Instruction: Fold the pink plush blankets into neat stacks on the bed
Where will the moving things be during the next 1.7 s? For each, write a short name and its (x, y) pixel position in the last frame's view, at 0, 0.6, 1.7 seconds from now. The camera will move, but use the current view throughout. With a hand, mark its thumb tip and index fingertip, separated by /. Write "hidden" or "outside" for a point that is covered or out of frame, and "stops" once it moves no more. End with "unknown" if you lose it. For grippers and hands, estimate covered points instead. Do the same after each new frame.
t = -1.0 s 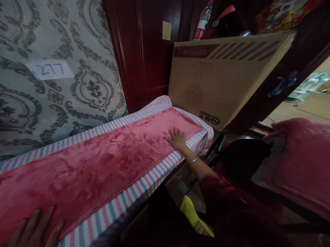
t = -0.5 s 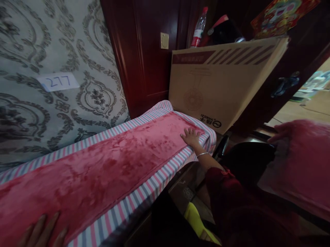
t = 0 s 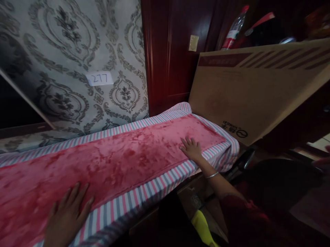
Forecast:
left hand: (87, 202)/(91, 186) (91, 202)/(89, 188) (85, 191)/(75, 181)

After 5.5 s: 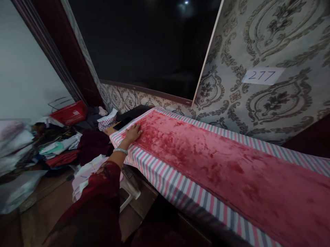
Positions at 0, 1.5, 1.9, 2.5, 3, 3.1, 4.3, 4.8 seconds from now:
pink plush blanket: (242, 169) (242, 174) (239, 172) (236, 170) (236, 168) (237, 167) (240, 174) (236, 171)
left hand: (141, 130)/(140, 126) (159, 120)/(157, 122) (179, 149)/(179, 149) (171, 153)/(172, 152) (166, 162)/(169, 157) (165, 163)/(169, 157) (188, 174)/(197, 168) (189, 173)/(198, 171)

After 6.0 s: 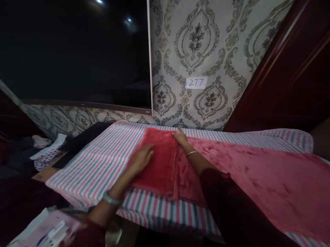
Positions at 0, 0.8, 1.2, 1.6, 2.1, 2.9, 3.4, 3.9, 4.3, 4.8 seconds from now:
pink plush blanket: (201, 163) (208, 170) (207, 170) (207, 168) (206, 167) (208, 166) (207, 168) (200, 167) stops
left hand: (152, 152)/(155, 146) (157, 137)/(155, 132) (160, 138)/(155, 131) (160, 139)/(156, 131) (159, 137)/(155, 131) (157, 148)/(154, 140) (154, 163)/(153, 151) (153, 164)/(153, 152) (146, 156)/(146, 146) (176, 181)/(177, 166)
right hand: (173, 133)/(177, 128) (177, 136)/(181, 131) (178, 141)/(181, 132) (167, 142)/(172, 134) (169, 144)/(174, 136) (163, 158)/(171, 147) (154, 175)/(161, 157) (158, 182)/(165, 164) (169, 181)/(170, 165) (169, 149)/(169, 141)

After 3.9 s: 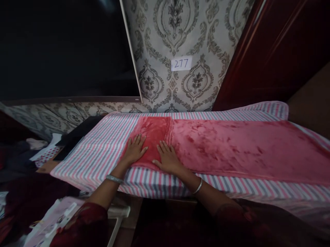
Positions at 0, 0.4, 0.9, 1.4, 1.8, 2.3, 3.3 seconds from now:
left hand: (146, 147)/(145, 137) (139, 140)/(138, 132) (167, 157)/(167, 145) (174, 169)/(171, 152) (131, 151)/(131, 144) (128, 150)/(124, 145) (166, 152)/(166, 142)
right hand: (151, 160)/(157, 146) (161, 158)/(161, 146) (159, 132)/(159, 126) (161, 134)/(161, 127) (163, 124)/(162, 121) (164, 126)/(167, 118) (216, 130)/(217, 124)

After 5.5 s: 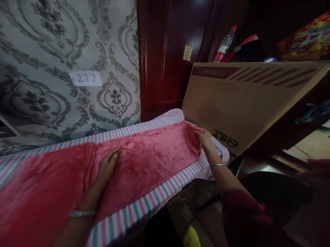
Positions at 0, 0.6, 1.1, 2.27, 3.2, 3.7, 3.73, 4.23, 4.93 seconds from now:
left hand: (117, 154)/(119, 150) (114, 154)/(115, 152) (140, 138)/(137, 139) (134, 141)/(132, 133) (150, 186)/(153, 176) (143, 187)/(148, 185) (143, 187)/(149, 186) (138, 158)/(139, 158) (129, 139)/(123, 132)

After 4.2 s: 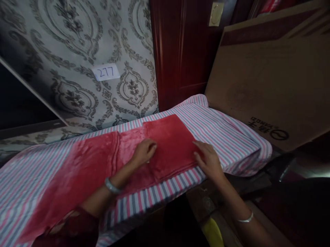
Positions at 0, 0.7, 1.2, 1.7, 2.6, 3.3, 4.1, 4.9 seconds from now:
left hand: (155, 146)/(156, 146) (147, 128)/(141, 121) (160, 129)/(153, 124) (160, 130)/(152, 125) (158, 131)/(154, 125) (157, 130)/(153, 124) (170, 149)/(164, 138) (177, 169)/(174, 155)
right hand: (195, 153)/(191, 142) (160, 169)/(155, 156) (166, 124)/(166, 118) (167, 126)/(166, 122) (169, 125)/(169, 120) (174, 126)/(174, 122) (184, 141)/(184, 133) (177, 154)/(176, 144)

